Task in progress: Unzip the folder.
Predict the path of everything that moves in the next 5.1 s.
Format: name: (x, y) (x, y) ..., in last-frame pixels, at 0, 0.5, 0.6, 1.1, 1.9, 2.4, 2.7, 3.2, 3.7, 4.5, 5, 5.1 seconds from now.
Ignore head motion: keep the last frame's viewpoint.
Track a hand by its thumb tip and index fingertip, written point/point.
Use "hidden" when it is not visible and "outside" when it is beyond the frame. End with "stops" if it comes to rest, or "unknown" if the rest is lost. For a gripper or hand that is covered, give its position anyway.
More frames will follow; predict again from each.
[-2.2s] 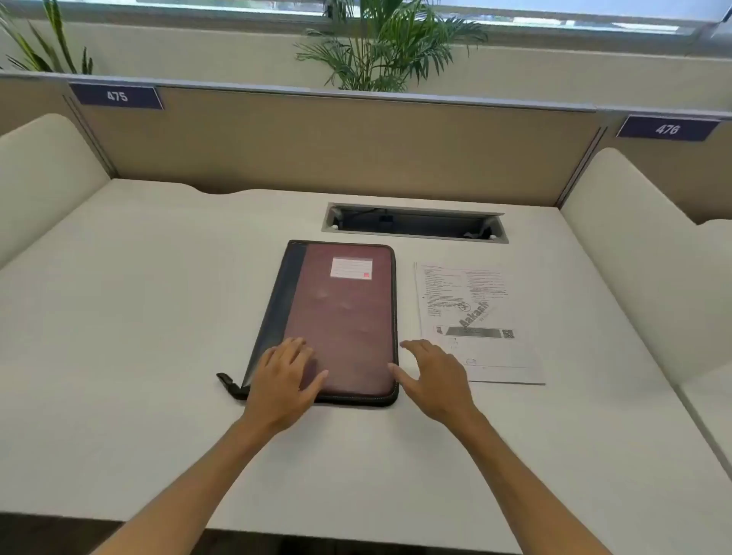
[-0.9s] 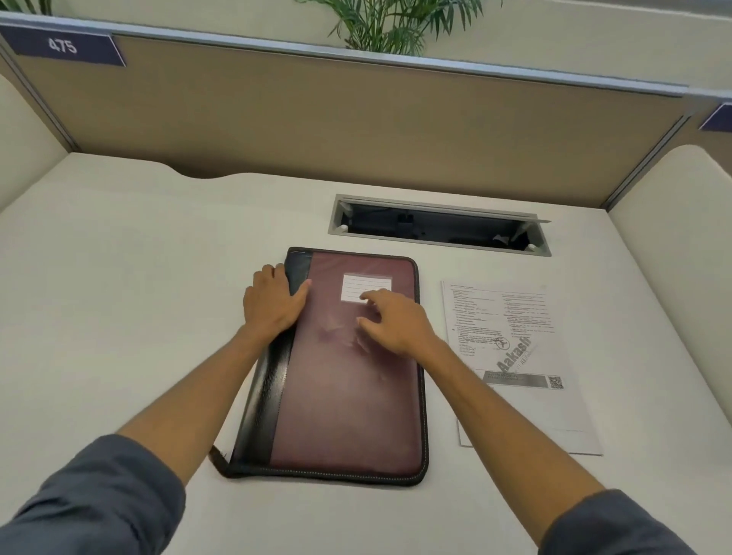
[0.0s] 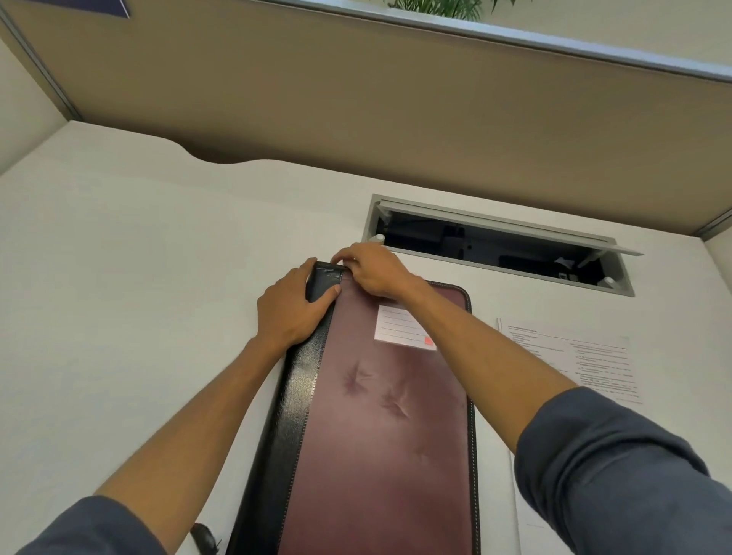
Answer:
maroon and black zip folder: (368, 412) (373, 406) (372, 405) (371, 404) (375, 397) (377, 392) (377, 390) (374, 393) (372, 398) (368, 399) stops
left hand: (337, 283)/(312, 256) (339, 281)/(320, 259) (338, 281)/(319, 259) (336, 281)/(310, 251) (334, 277)/(317, 252) (334, 274)/(318, 253) (331, 271)/(315, 248) (330, 273)/(316, 251) (333, 278)/(324, 260) (336, 280)/(329, 263) (349, 278)/(349, 272) (349, 278)/(348, 273)
right hand: (348, 258)/(334, 261) (342, 264)/(325, 265) (342, 266)/(325, 266) (341, 264)/(324, 267) (343, 269)/(330, 259) (343, 265)/(328, 259) (345, 263)/(327, 264) (333, 257)/(325, 260) (341, 264)/(338, 264) (388, 275)/(379, 276) (384, 272)/(378, 274) (393, 273)/(386, 274)

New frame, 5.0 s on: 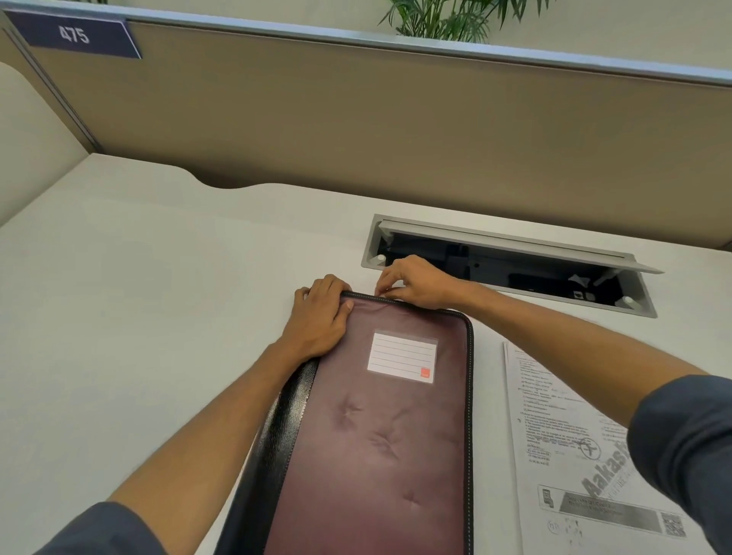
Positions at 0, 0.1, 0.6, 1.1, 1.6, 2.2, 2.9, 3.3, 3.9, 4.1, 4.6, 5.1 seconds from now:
maroon and black zip folder: (363, 426) (363, 425) (362, 429) (356, 425) (356, 426) (358, 430) (359, 434) (358, 453) (358, 455) (361, 458) (362, 467) (368, 484)
left hand: (347, 302)/(347, 295) (347, 301)/(346, 295) (351, 302)/(351, 297) (337, 300)/(337, 292) (388, 301)/(381, 298) (438, 308)/(434, 307) (440, 309)/(435, 303) (470, 433)/(456, 374) (471, 505)/(462, 495) (471, 504)/(465, 495) (487, 551)/(463, 522) outside
right hand: (382, 294)/(377, 297) (392, 295)/(385, 297) (366, 292)/(361, 294) (456, 311)/(448, 311) (467, 317)/(462, 315) (474, 366)/(466, 362) outside outside outside outside outside outside

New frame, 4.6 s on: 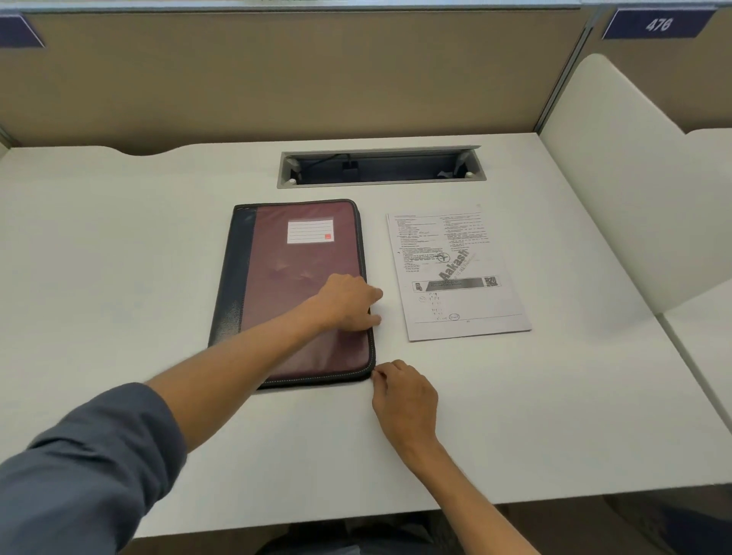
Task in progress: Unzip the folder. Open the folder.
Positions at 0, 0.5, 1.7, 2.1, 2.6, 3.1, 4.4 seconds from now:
maroon and black zip folder: (293, 287) (297, 292) (299, 293) (305, 295) (304, 298) (304, 298) (205, 311)
left hand: (377, 310)/(363, 302) (374, 343)/(377, 338) (382, 345)/(384, 341) (384, 350)/(386, 349) (324, 328)/(327, 301) (259, 343)/(232, 313) (42, 246)/(65, 211)
right hand: (380, 373)/(378, 380) (353, 400)/(351, 407) (237, 438)/(233, 441) (209, 437)/(217, 446) (258, 407)/(266, 406) (366, 346)/(381, 344) (275, 364)/(300, 327)

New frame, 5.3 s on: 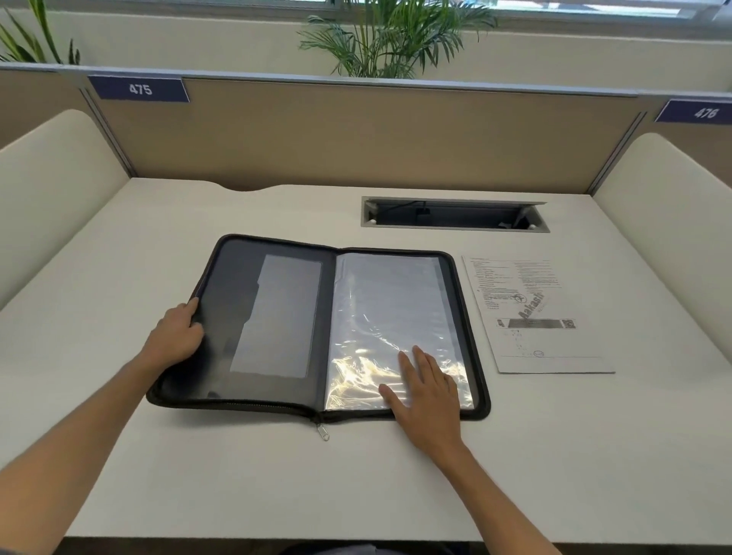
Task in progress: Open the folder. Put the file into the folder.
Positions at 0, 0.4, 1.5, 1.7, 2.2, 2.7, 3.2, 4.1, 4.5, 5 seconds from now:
stack of printed papers: (532, 311) (532, 311) (532, 311) (532, 311) (534, 310) (535, 308) (548, 280) (532, 297) (527, 311) (528, 312)
left hand: (195, 325)/(193, 305) (213, 326)/(199, 320) (523, 364)/(509, 331) (520, 368)/(506, 337) (520, 369)/(506, 338) (521, 368)/(505, 337) (497, 291)/(502, 300) (502, 301)/(500, 292) (501, 318)/(496, 309) (512, 313)/(489, 293)
right hand: (386, 385)/(404, 353) (391, 378)/(407, 345) (593, 341)/(616, 346) (585, 341)/(608, 354) (579, 328)/(599, 329) (584, 317)/(577, 311) (601, 301)/(596, 290) (583, 309)/(577, 301) (573, 321)/(581, 314) (563, 321)/(578, 311)

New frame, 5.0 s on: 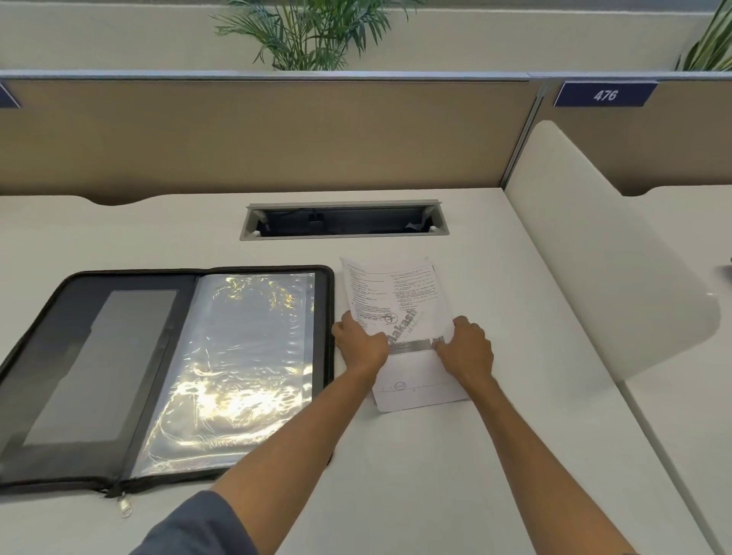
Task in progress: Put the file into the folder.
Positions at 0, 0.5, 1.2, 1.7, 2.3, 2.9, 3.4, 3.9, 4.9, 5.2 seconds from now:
stack of printed papers: (403, 332) (405, 320) (428, 287) (432, 290) (431, 293) (386, 334) (322, 311) (317, 278) (334, 215) (323, 188)
left hand: (376, 338)/(357, 314) (372, 323)/(372, 316) (382, 276)/(381, 256) (387, 275)/(389, 263) (385, 273)/(389, 267) (346, 331)/(348, 318) (286, 309)/(294, 297) (237, 265)/(245, 275) (241, 274)/(238, 263) (253, 279)/(246, 271)
right hand: (437, 340)/(457, 327) (437, 334)/(447, 328) (474, 288)/(477, 269) (478, 292)/(479, 279) (474, 294)/(471, 283) (425, 323)/(420, 316) (358, 304)/(354, 295) (347, 277)/(344, 270) (360, 223)/(360, 210) (344, 199)/(345, 190)

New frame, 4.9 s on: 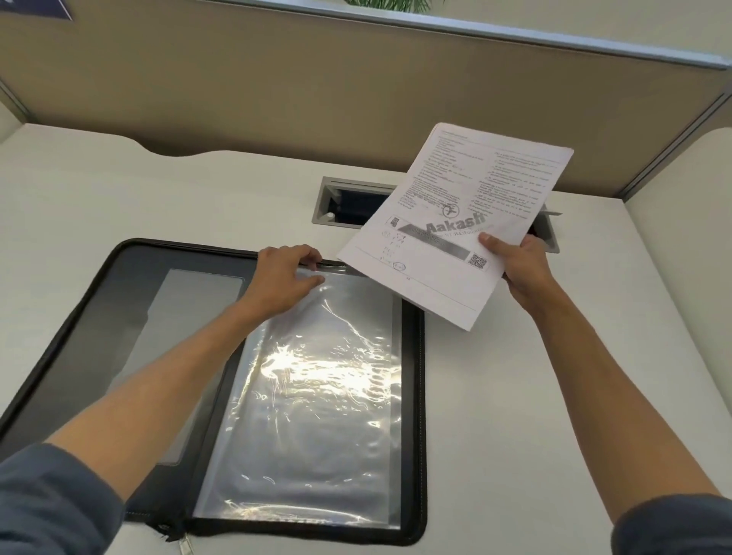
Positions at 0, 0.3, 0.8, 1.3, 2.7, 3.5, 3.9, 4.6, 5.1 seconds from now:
stack of printed papers: (454, 223) (446, 186) (393, 141) (354, 164) (353, 178) (348, 198) (336, 217) (338, 243) (335, 258)
left hand: (323, 276)/(319, 260) (340, 286)/(331, 274) (349, 276)/(349, 276) (348, 269)/(348, 270) (274, 264)/(278, 265) (279, 263)/(285, 267) (281, 236)/(277, 225) (286, 240)/(286, 228) (283, 252)/(286, 246)
right hand: (481, 236)/(483, 220) (465, 203)/(469, 191) (411, 167)/(413, 166) (381, 187)/(379, 183) (382, 196)/(380, 187) (378, 206)/(376, 196) (366, 218)/(361, 209) (365, 238)/(365, 224) (378, 235)/(376, 227)

